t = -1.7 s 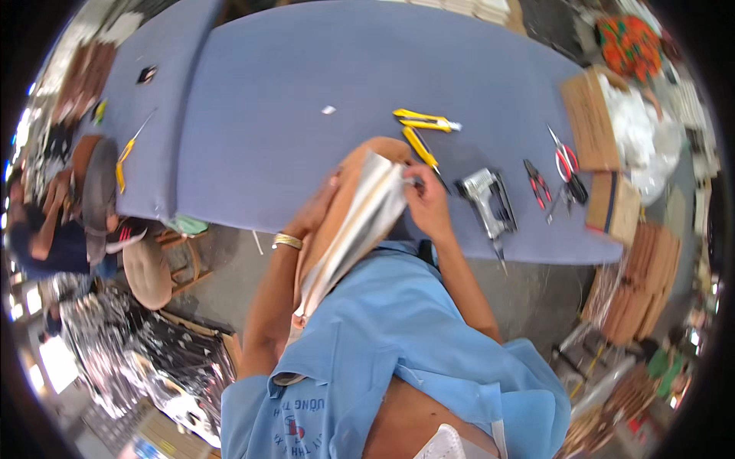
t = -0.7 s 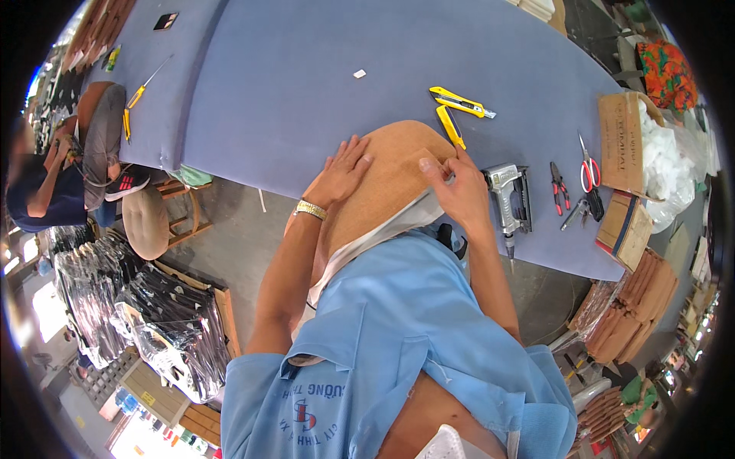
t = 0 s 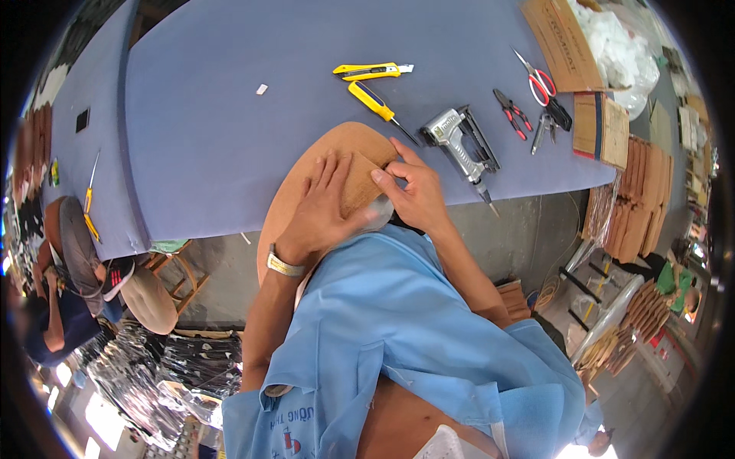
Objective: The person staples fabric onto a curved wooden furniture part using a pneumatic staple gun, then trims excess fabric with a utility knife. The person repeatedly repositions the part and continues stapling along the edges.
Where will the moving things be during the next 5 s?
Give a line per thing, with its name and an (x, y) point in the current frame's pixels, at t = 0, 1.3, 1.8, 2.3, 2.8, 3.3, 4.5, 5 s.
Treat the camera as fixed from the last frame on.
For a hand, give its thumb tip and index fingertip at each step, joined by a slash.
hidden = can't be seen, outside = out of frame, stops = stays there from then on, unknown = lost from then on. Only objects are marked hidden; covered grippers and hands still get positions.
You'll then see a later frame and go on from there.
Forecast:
tan upholstered curved chair back: (312, 197) (320, 188) (315, 188) (315, 194) (328, 189) (322, 178) (316, 174) (314, 178)
silver pneumatic staple gun: (462, 142) (462, 142) (462, 142) (462, 142) (462, 142) (453, 138) (393, 173) (389, 169)
left hand: (364, 201)/(346, 155) (341, 209)/(364, 169) (343, 195)/(367, 166) (341, 143)/(329, 109) (351, 153)/(337, 108) (351, 154)/(329, 108) (348, 162)/(340, 116) (345, 164)/(336, 111)
right hand: (374, 174)/(384, 180) (372, 187)/(382, 196) (370, 175)/(373, 187) (351, 143)/(349, 159) (351, 143)/(347, 159) (453, 159)/(466, 139) (387, 189)/(382, 141) (379, 186)/(375, 138)

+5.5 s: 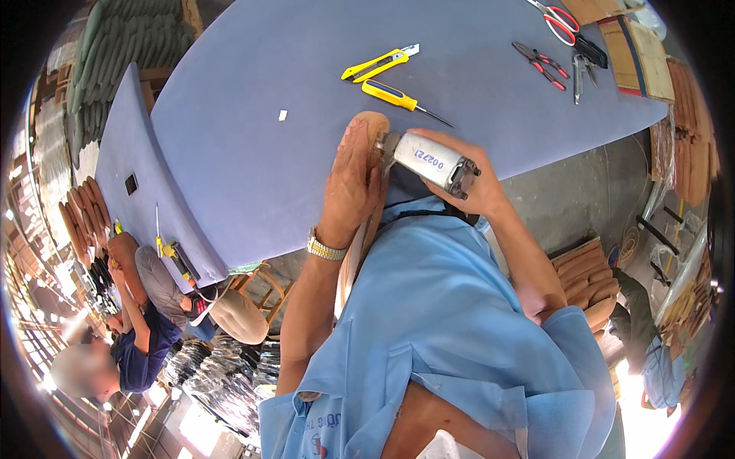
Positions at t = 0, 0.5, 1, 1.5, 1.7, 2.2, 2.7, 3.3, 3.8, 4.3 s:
tan upholstered curved chair back: (362, 201) (364, 196) (361, 194) (363, 195) (362, 198) (325, 250) (386, 213) (326, 166) (325, 154) (318, 149)
silver pneumatic staple gun: (430, 162) (425, 164) (418, 162) (415, 155) (428, 159) (476, 128) stops
left hand: (371, 166)/(361, 119) (371, 167)/(366, 127) (366, 168)/(359, 127) (370, 161)/(358, 120) (375, 162)/(354, 122) (388, 186)/(374, 149) (333, 288)/(344, 283) (303, 233)/(301, 234) (312, 203)/(304, 211) (333, 193)/(341, 177)
right hand: (424, 184)/(413, 133) (415, 183)/(406, 138) (407, 179)/(397, 136) (411, 175)/(394, 130) (429, 177)/(413, 132) (447, 94)/(438, 63) (403, 48)/(383, 35) (364, 38)/(356, 27) (356, 183)/(385, 209) (332, 191)/(370, 195)

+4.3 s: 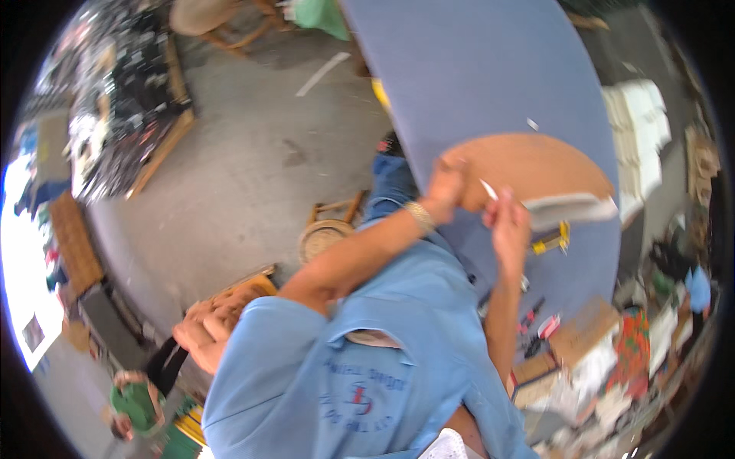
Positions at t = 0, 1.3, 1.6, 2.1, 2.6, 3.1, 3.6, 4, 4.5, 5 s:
tan upholstered curved chair back: (528, 174) (543, 163) (538, 137) (530, 139) (537, 140) (537, 132) (540, 135) (538, 140) (539, 141) (544, 144)
left hand: (461, 159)/(466, 164) (480, 184)/(482, 155) (459, 152)/(468, 133) (498, 98)/(502, 116) (506, 81)/(519, 97) (466, 138)/(457, 126) (464, 144)/(457, 125) (468, 150)/(459, 128) (464, 153)/(457, 131) (473, 156)/(468, 128)
right hand: (506, 189)/(488, 215) (500, 175)/(482, 207) (485, 152)/(469, 177) (479, 153)/(465, 176) (478, 153)/(463, 176) (459, 151)/(441, 162) (464, 165)/(453, 171) (493, 272)/(516, 274) (487, 279)/(513, 284) (496, 283)/(521, 286)

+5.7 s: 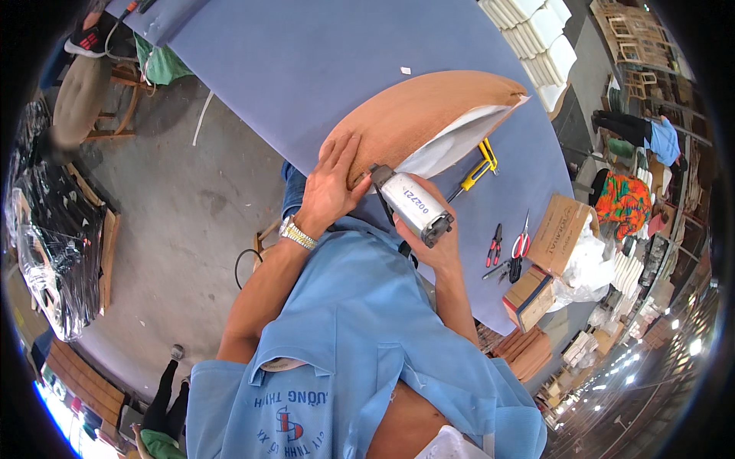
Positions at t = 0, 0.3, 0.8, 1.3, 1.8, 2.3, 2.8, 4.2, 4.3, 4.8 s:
tan upholstered curved chair back: (427, 124) (424, 122) (426, 120) (425, 122) (424, 114) (433, 118) (423, 109) (422, 126) (422, 130) (428, 131)
silver pneumatic staple gun: (411, 204) (404, 204) (400, 196) (395, 195) (417, 217) (448, 182) (445, 173) (467, 160) (467, 181) (467, 181)
yellow utility knife: (488, 155) (488, 155) (488, 155) (488, 155) (488, 155) (488, 155) (485, 150) (511, 172) stops
left hand: (367, 180)/(355, 134) (361, 181)/(355, 132) (357, 191)/(354, 134) (349, 191)/(356, 131) (352, 166)/(349, 122) (358, 177)/(359, 132) (351, 166)/(346, 121) (350, 186)/(348, 139) (352, 189)/(352, 142) (362, 192)/(365, 149)
right hand: (394, 220)/(406, 177) (391, 223)/(399, 179) (389, 217)/(392, 177) (377, 218)/(383, 176) (396, 228)/(412, 193) (414, 183)/(435, 160) (470, 152)/(479, 142) (469, 169)/(479, 160) (499, 152)/(505, 144) (495, 128)/(483, 134)

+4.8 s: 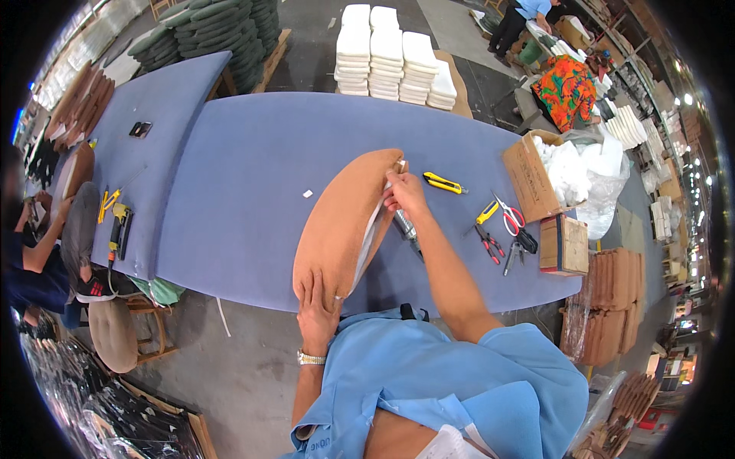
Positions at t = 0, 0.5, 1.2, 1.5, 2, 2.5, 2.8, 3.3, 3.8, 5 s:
tan upholstered curved chair back: (347, 224) (347, 224) (345, 221) (340, 249) (338, 292) (340, 277) (339, 277) (348, 268) (360, 266) (343, 274)
silver pneumatic staple gun: (404, 226) (404, 226) (404, 226) (404, 226) (404, 226) (404, 226) (404, 226) (404, 226) (408, 221) (417, 270)
left hand: (340, 299)/(316, 271) (344, 297)/(320, 269) (341, 294)/(318, 266) (305, 325)/(287, 297) (278, 283)/(277, 272) (373, 215)/(375, 213) (374, 241)/(370, 220) (373, 245)/(359, 233) (380, 245)/(367, 229) (378, 265)/(368, 234)
right hand: (390, 173)/(387, 186) (391, 172)/(390, 189) (390, 156)/(396, 170) (385, 187)/(390, 203) (384, 236)/(380, 254) (378, 237)/(367, 250) (378, 239)/(368, 250) (383, 238)/(380, 251) (398, 236)/(410, 204) (406, 284)/(410, 269)

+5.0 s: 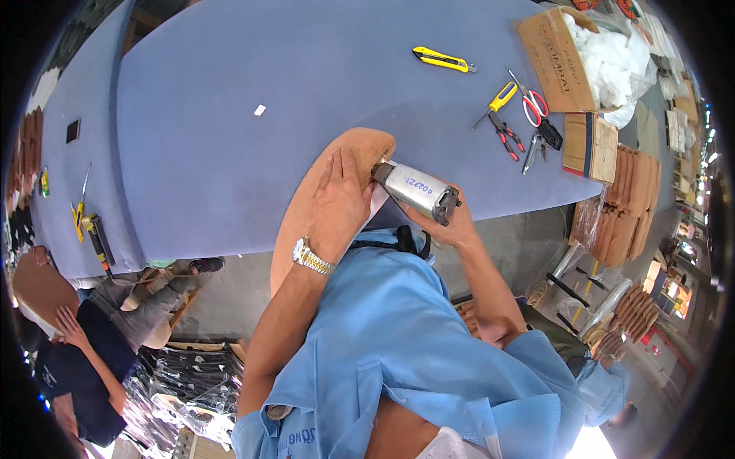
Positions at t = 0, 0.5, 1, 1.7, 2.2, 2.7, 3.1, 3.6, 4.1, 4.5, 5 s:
tan upholstered curved chair back: (322, 207) (319, 202) (314, 201) (322, 204) (333, 202) (324, 199) (323, 200) (322, 198) (336, 193) (328, 191) (320, 193)
silver pneumatic staple gun: (416, 192) (418, 196) (403, 185) (403, 176) (402, 169) (402, 196) (406, 209) (405, 211) (371, 198) (396, 179) (440, 154)
left hand: (364, 184)/(344, 146) (372, 186)/(349, 145) (365, 182)/(347, 143) (325, 147)/(323, 137) (365, 171)/(360, 132) (358, 190)/(336, 148) (354, 196)/(336, 152) (349, 195)/(336, 148) (349, 187)/(344, 146) (321, 222)/(295, 180) (294, 232)/(277, 201)
right hand: (404, 208)/(407, 185) (405, 214)/(407, 195) (392, 208)/(393, 184) (391, 197)/(397, 178) (389, 189)/(393, 170) (392, 209)/(392, 192) (395, 218)/(393, 203) (393, 222)/(393, 207) (366, 218)/(373, 183) (382, 202)/(392, 168) (425, 171)/(435, 153)

